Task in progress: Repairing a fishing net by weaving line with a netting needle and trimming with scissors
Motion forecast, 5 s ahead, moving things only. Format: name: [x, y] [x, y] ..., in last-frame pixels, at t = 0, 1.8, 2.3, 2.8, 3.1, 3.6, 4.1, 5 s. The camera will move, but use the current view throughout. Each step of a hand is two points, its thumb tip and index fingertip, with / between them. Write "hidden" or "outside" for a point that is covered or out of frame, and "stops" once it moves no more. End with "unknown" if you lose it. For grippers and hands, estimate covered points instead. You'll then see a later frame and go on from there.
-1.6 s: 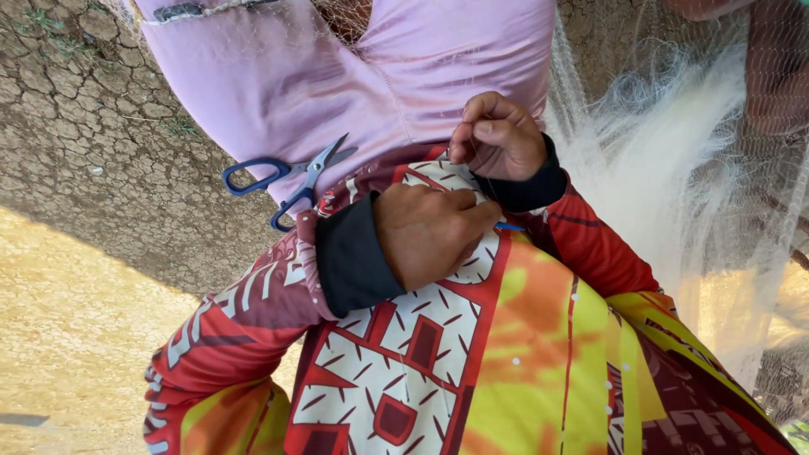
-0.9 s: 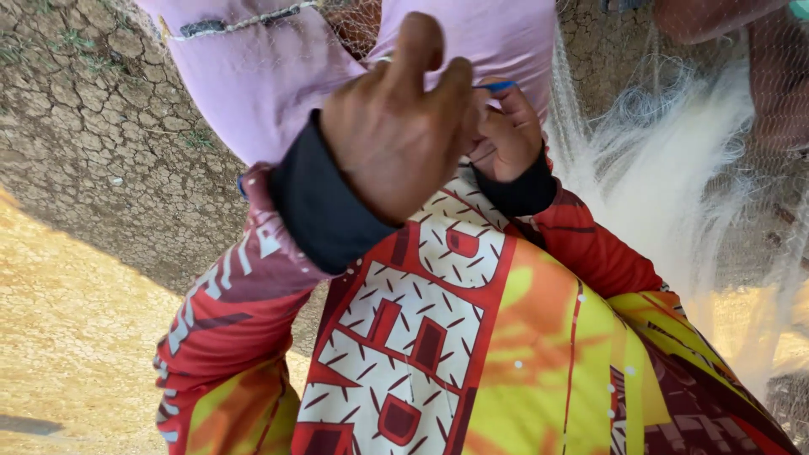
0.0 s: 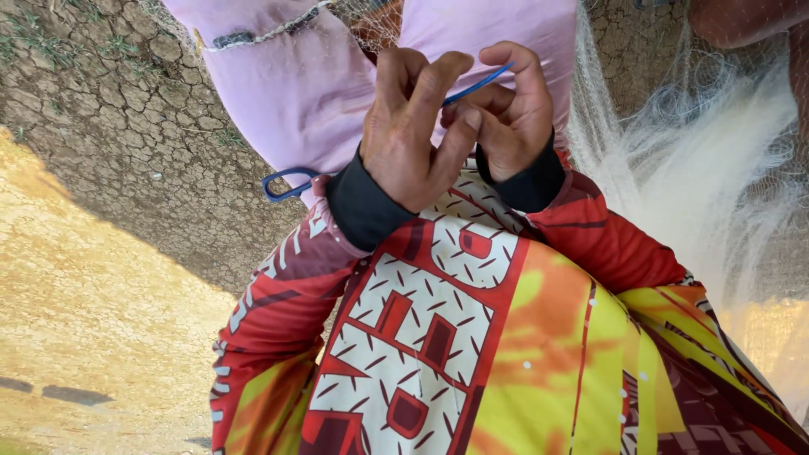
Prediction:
blue netting needle: [473, 88] [438, 190] [292, 30] [326, 25] [272, 94] [282, 77] [292, 136] [379, 217]
fishing net with weighted rope: [354, 23] hidden outside [409, 82] [378, 118] [343, 92] [344, 82] [369, 65]
left hand: [470, 112]/[465, 57] [429, 200]/[448, 185] [307, 44]/[308, 38] [315, 38]/[304, 24] [258, 103]/[255, 105] [267, 91]/[262, 82] [268, 126]/[269, 119] [381, 224]/[393, 209]

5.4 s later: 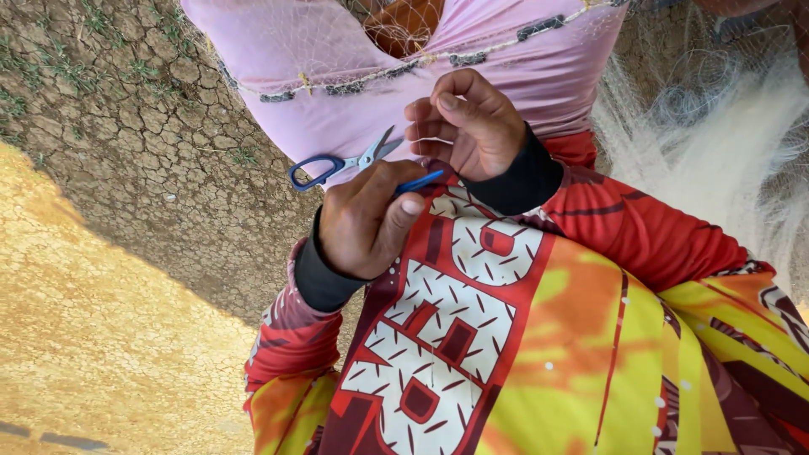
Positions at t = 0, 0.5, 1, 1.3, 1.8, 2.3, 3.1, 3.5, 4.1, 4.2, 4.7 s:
blue netting needle: [416, 183] [406, 104] [436, 110] [479, 122] [547, 277] [546, 317] [589, 356] [415, 138] [440, 123] [466, 116] [529, 267]
fishing net with weighted rope: [402, 58] [406, 51] [437, 52] [443, 51] [381, 67] [382, 77] [388, 70] [379, 65] [379, 68] [377, 68] [371, 72]
left hand: [420, 197]/[426, 175] [381, 100]/[380, 88] [403, 96]/[414, 87] [452, 130]/[474, 99] [559, 288]/[585, 283] [515, 313]/[538, 306] [553, 343]/[578, 334] [408, 150]/[399, 127] [441, 136]/[428, 92] [453, 132]/[452, 103] [500, 276]/[519, 272]
right hand: [449, 104]/[446, 99] [451, 111]/[450, 108] [453, 167]/[450, 130] [450, 156]/[452, 147] [469, 137]/[469, 114] [474, 118]/[470, 82] [453, 151]/[457, 115] [486, 107]/[476, 110] [481, 124]/[462, 110] [481, 121]/[470, 122] [456, 128]/[452, 132]

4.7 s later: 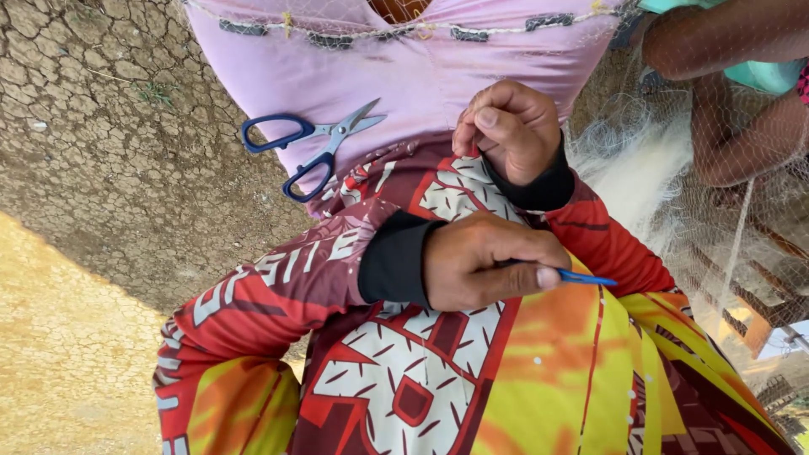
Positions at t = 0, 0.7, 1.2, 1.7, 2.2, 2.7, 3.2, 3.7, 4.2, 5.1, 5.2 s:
blue netting needle: [576, 277] [664, 327] [697, 242] [641, 323] [697, 263] [472, 93] [452, 93] [470, 103] [468, 99] [460, 155] [421, 208]
left hand: [545, 283]/[561, 280] [620, 335]/[644, 332] [630, 216]/[668, 200] [602, 323]/[617, 316] [648, 252]/[665, 256] [459, 77]/[451, 68] [425, 89]/[450, 38] [447, 99]/[471, 51] [436, 100]/[463, 48] [466, 165]/[464, 150] [451, 205]/[439, 193]
right hand: [483, 116]/[476, 119] [484, 151]/[507, 109] [491, 110]/[501, 93] [507, 132]/[521, 111] [512, 105]/[540, 70] [520, 105]/[563, 52] [512, 106]/[550, 48] [503, 110]/[542, 55] [505, 108]/[539, 50] [469, 114]/[524, 63] [473, 103]/[523, 48]

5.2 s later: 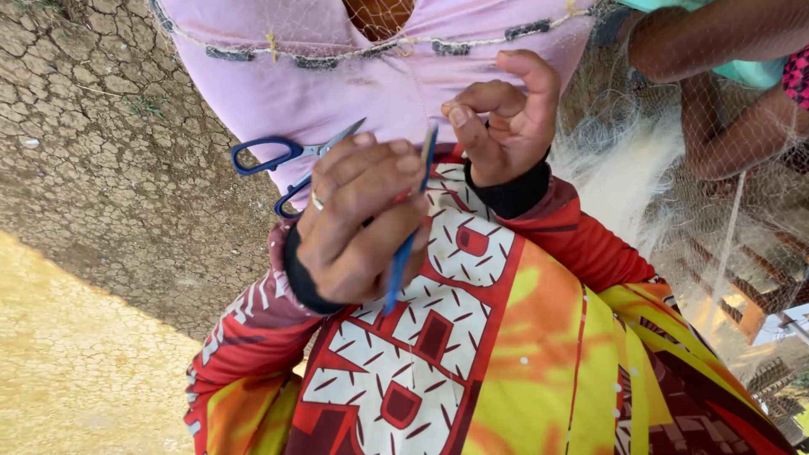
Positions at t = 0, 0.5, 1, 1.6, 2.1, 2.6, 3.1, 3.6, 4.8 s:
blue netting needle: [412, 217] [421, 178] [423, 182] [437, 166] [505, 332] [520, 359] stops
fishing net with weighted rope: [382, 43] [392, 41] [395, 38] [405, 23] [396, 49] [395, 27] [411, 27] [426, 27] [397, 28]
left hand: [437, 217]/[425, 205] [434, 195]/[449, 171] [426, 193]/[448, 170] [435, 141]/[448, 94] [549, 389]/[589, 385] [458, 97]/[472, 81] [455, 120]/[460, 127] [441, 145]/[448, 132] [371, 94]/[386, 75]
right hand: [459, 115]/[504, 62] [452, 135]/[490, 66] [451, 92]/[482, 58] [491, 97]/[497, 98] [520, 163]/[519, 162] [506, 152]/[509, 152] [505, 139]/[510, 143] [489, 119]/[498, 124] [473, 118]/[473, 116]

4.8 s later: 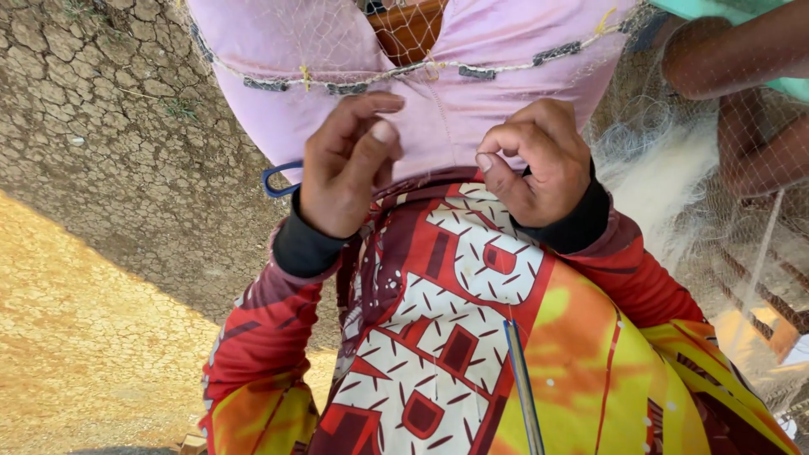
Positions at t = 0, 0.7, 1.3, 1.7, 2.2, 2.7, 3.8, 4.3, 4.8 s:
blue-handled scissors: [286, 178] [329, 190] [403, 231] [414, 206] [421, 199] [412, 209] [364, 223] [422, 227] [432, 224]
fishing net with weighted rope: [410, 63] [384, 55] [371, 58] [371, 57] [370, 58] [371, 58] [396, 57] [399, 57] [406, 53]
left hand: [383, 126]/[399, 107] [335, 214]/[319, 182] [403, 257]/[406, 207] [423, 238]/[422, 183] [436, 227]/[430, 172] [416, 240]/[417, 190] [375, 260]/[383, 202] [419, 258]/[437, 209] [423, 258]/[429, 213]
right hand: [483, 149]/[484, 147] [474, 147]/[476, 143] [476, 149]/[480, 141] [487, 149]/[492, 143] [481, 151]/[489, 147] [481, 142]/[488, 135] [460, 193]/[449, 183] [509, 230]/[493, 191] [509, 161]/[506, 151]

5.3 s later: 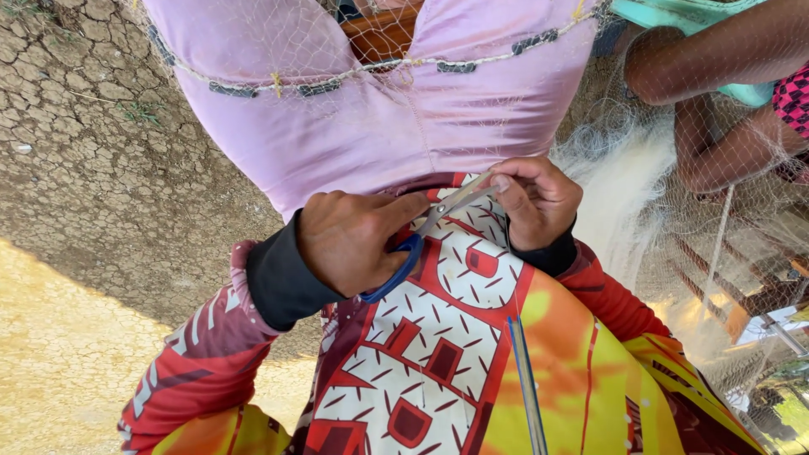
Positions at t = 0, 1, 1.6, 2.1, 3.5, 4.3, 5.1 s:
blue-handled scissors: [429, 222] [434, 210] [405, 235] [414, 220] [272, 207] hidden hidden
fishing net with weighted rope: [384, 58] [383, 61] [390, 58] [387, 51] [394, 41] [372, 7] [365, 12]
left hand: [415, 259]/[424, 200] [406, 243]/[432, 188] [386, 272]/[403, 214] [386, 251]/[411, 198] [278, 198]/[254, 180] [238, 111]/[213, 96] [303, 359]/[206, 286]
right hand: [498, 177]/[497, 171] [490, 186]/[494, 185] [483, 182]/[479, 163] [480, 182]/[477, 180] outside [617, 16]/outside [626, 41]/outside

